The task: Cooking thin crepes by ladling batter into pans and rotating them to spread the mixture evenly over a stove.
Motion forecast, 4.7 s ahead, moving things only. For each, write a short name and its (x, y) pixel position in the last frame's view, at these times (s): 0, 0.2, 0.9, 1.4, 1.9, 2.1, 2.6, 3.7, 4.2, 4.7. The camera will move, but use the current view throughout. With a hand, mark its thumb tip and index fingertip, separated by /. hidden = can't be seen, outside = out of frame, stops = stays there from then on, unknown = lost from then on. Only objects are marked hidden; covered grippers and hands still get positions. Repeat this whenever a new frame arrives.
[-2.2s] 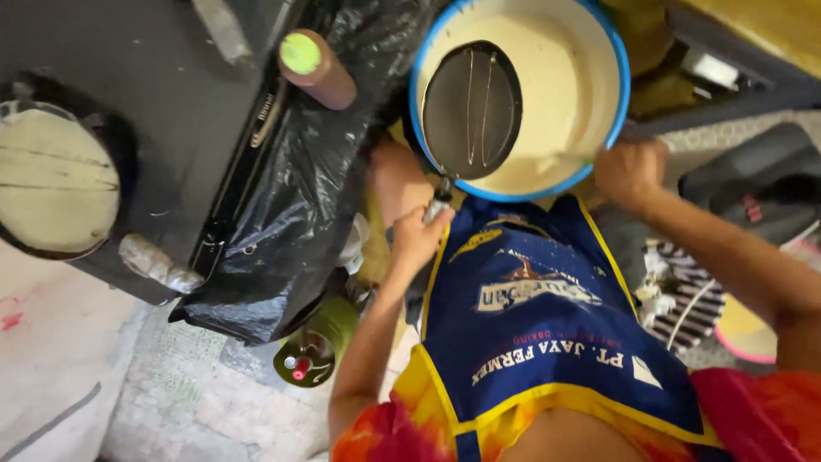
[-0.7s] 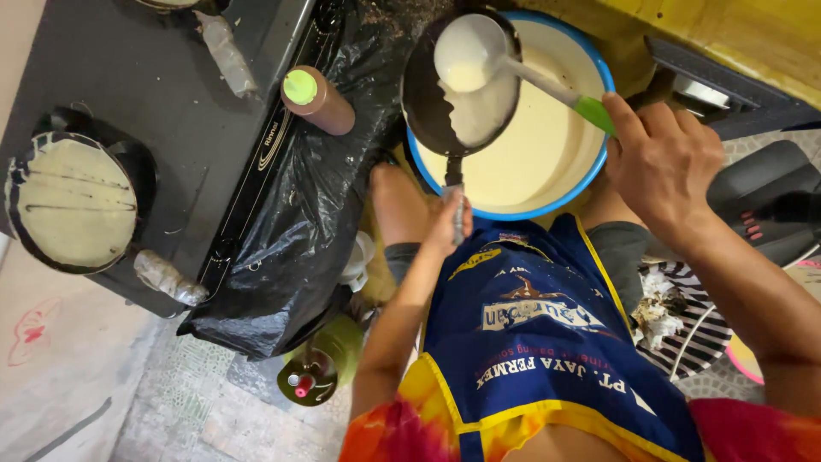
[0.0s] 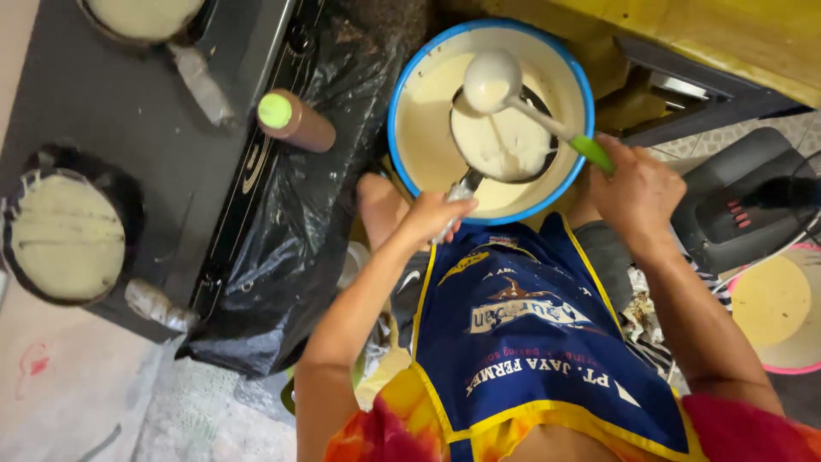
black frying pan with foil-wrapped handle: (504, 132) (515, 124) (492, 119) (492, 117) (466, 130) (462, 118) (405, 144) (83, 229) stops
black frying pan with foil-wrapped handle: (65, 237) (65, 237) (65, 237) (65, 237) (65, 237) (65, 237) (79, 248) outside outside outside
ladle with green handle: (539, 115) (558, 100) (572, 101) (556, 159) (531, 198) (522, 205) hidden (557, 202) stops
left hand: (474, 203)/(461, 217) (475, 216)/(460, 231) (454, 219)/(450, 233) (417, 217)/(398, 215) (414, 212)/(414, 217) (424, 213)/(414, 211) (349, 233)/(361, 240) (192, 335)/(227, 289) (345, 247)/(375, 244) (416, 190)/(420, 181)
right hand: (597, 166)/(604, 136) (608, 164)/(617, 135) (626, 165)/(638, 133) (597, 185)/(623, 180) (562, 189)/(574, 196) (533, 218)/(548, 202) (147, 293)/(168, 308) (599, 75)/(563, 65) outside outside

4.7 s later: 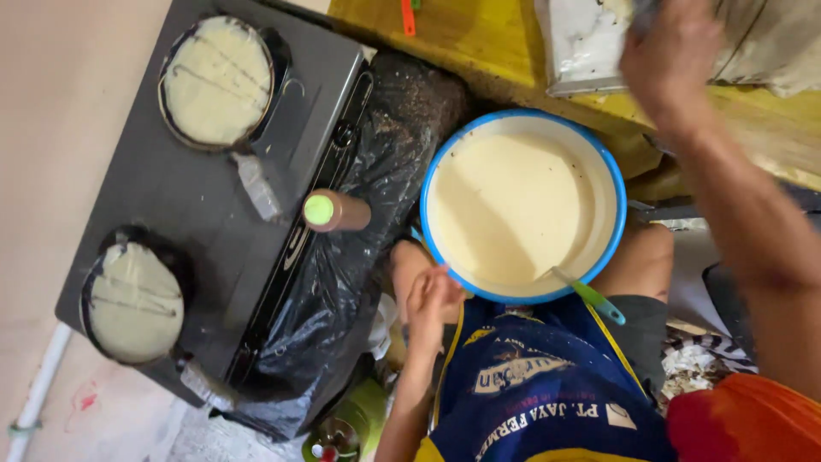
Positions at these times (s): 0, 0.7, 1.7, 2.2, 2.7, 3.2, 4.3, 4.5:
black frying pan with foil-wrapped handle: (645, 13) (271, 302) (507, 246) (334, 230) (290, 257) (484, 217) (461, 188) (473, 187)
ladle with green handle: (577, 286) (577, 286) (577, 286) (577, 286) (582, 268) (586, 250) (541, 202) (536, 212)
squeeze bottle of brown sauce with green cap: (337, 212) (340, 211) (590, 261) (471, 186) (399, 199) (335, 211) stops
left hand: (439, 279)/(443, 268) (361, 388)/(354, 388) (494, 335)/(480, 338) (398, 348)/(389, 339) (390, 386)/(375, 375) (458, 306)/(454, 307) (431, 266)/(440, 273) (458, 282)/(468, 281)
right hand: (617, 38)/(627, 11) (334, 254)/(353, 186) (560, 285)/(587, 246) (456, 206)/(479, 175) (439, 256)/(442, 216) (628, 260)/(633, 264) (623, 243)/(609, 211) (634, 250)/(607, 223)

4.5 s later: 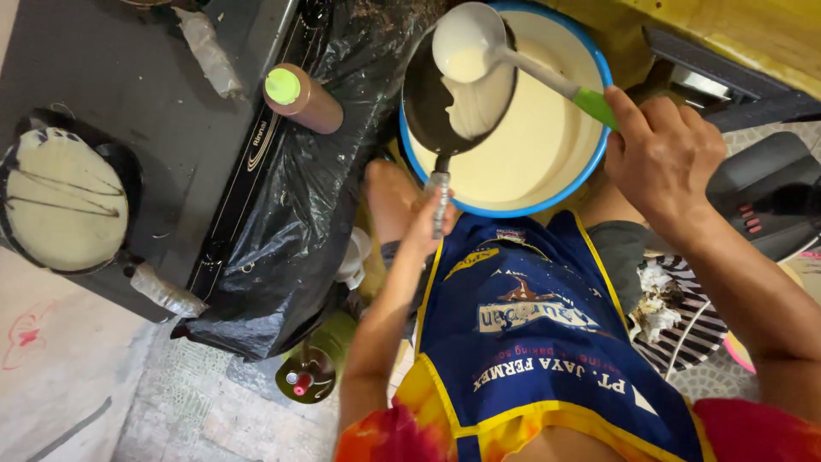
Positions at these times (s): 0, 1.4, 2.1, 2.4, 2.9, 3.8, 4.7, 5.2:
black frying pan with foil-wrapped handle: (458, 82) (504, 88) (517, 119) (511, 108) (487, 102) outside outside outside
black frying pan with foil-wrapped handle: (205, 45) (205, 45) (205, 45) (205, 45) (205, 45) outside outside hidden
ladle with green handle: (536, 71) (626, 97) (564, 181) (560, 186) (577, 183) stops
left hand: (440, 187)/(450, 188) (455, 187)/(438, 187) (436, 208)/(427, 185) (431, 191)/(426, 179) (438, 195)/(438, 196) (323, 126)/(334, 138) (232, 146)/(287, 174) (376, 216)/(390, 240)
right hand: (633, 122)/(609, 89) (671, 158)/(678, 127) (598, 211)/(580, 188) (556, 191)/(587, 191) (286, 162)/(286, 119) outside outside outside

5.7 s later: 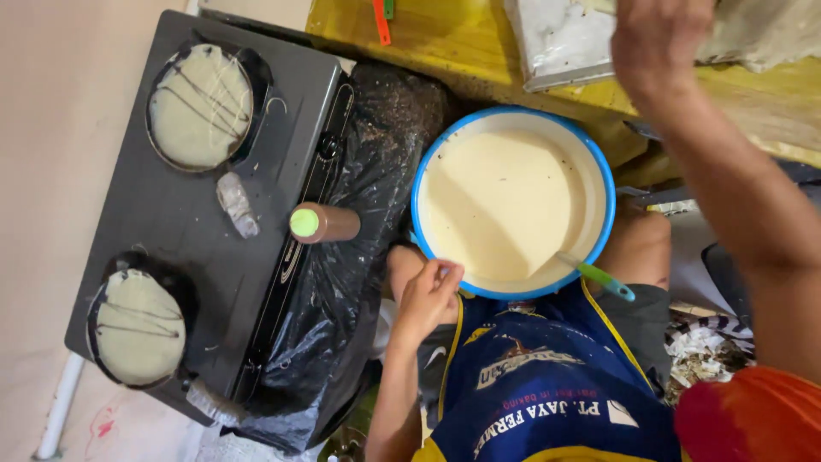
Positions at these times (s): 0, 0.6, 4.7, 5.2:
black frying pan with foil-wrapped handle: hidden (397, 84) (265, 147) (81, 401)
left hand: (458, 269)/(456, 275) (436, 207)/(413, 189) (401, 285)/(386, 271) (302, 414)/(290, 413)
right hand: (642, 26)/(617, 8) (452, 133)/(452, 151) unknown

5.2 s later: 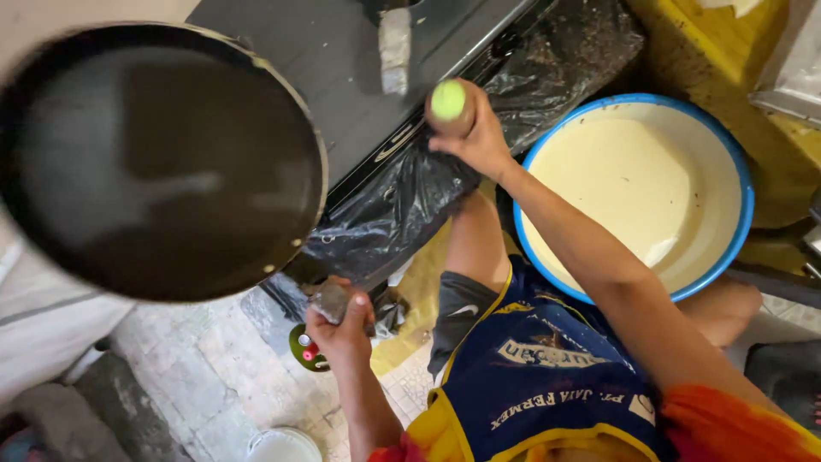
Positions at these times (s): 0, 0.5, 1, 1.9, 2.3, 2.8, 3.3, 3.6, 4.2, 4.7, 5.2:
black frying pan with foil-wrapped handle: (160, 162) (573, 208) (609, 221) (429, 153) (622, 184) (659, 182) (593, 186) (607, 189) (618, 170) (600, 159) (659, 208)
ladle with green handle: (671, 313) (671, 313) (671, 313) (671, 313) (671, 313) (671, 313) (671, 271) (744, 281) (689, 229) (702, 202) (693, 227)
squeeze bottle of brown sauce with green cap: (453, 113) (651, 246) (691, 308) (504, 175) (436, 127) stops
left hand: (361, 292)/(347, 285) (513, 299)/(501, 311) (541, 311)/(532, 321) (440, 309)/(436, 320) (531, 325)/(519, 330) (557, 294)/(552, 295) (518, 272)/(489, 281) (520, 263)/(487, 266) (543, 226)/(527, 247) (536, 252)/(540, 272) (580, 244)/(565, 263)
right hand: (438, 145)/(469, 76) (620, 269)/(646, 218) (653, 312)/(695, 284) (557, 145)/(550, 134) outside (748, 393)/(753, 399) (698, 301)/(703, 316) (819, 351)/(813, 341) (756, 309)/(763, 280) (786, 297)/(774, 264) (738, 317)/(757, 283)

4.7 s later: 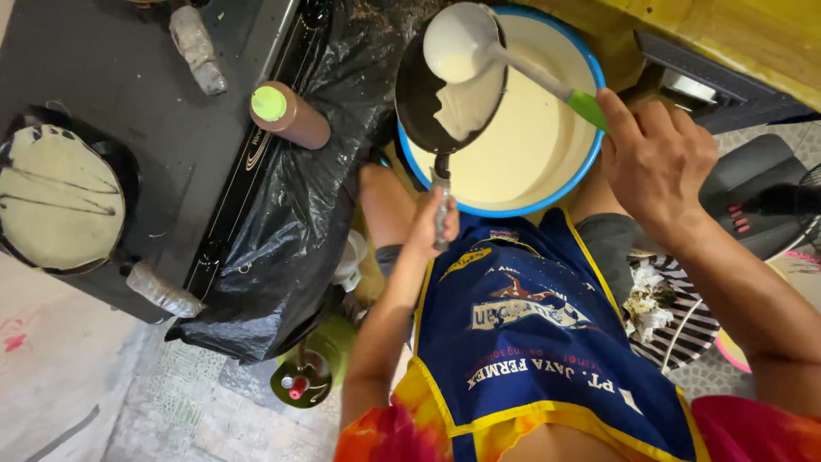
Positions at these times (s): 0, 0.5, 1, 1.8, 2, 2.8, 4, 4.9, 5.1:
black frying pan with foil-wrapped handle: (60, 198) (60, 198) (60, 198) (60, 198) (60, 198) (60, 198) (60, 198) (236, 51) outside
black frying pan with foil-wrapped handle: (450, 80) (517, 98) (534, 106) (527, 97) (521, 86) (522, 110) (424, 123) (62, 185) (62, 185)
ladle with green handle: (526, 69) (545, 101) (584, 87) (571, 106) (556, 107) (571, 163) hidden (561, 195) (561, 195)
left hand: (440, 189)/(453, 206) (469, 162)/(466, 186) (476, 200)/(466, 213) (472, 201)/(464, 218) (470, 196)/(463, 214) (421, 200)/(404, 197) (393, 208)/(399, 218) (148, 259)/(183, 247) (137, 314)/(178, 261)
right hand: (626, 118)/(602, 94) (615, 160)/(615, 123) (640, 159)/(647, 125) (630, 164)/(638, 136) (616, 161)/(625, 131) (604, 184)/(611, 171) (274, 262)/(275, 255) (397, 140)/(348, 132) (596, 82)/(549, 74)

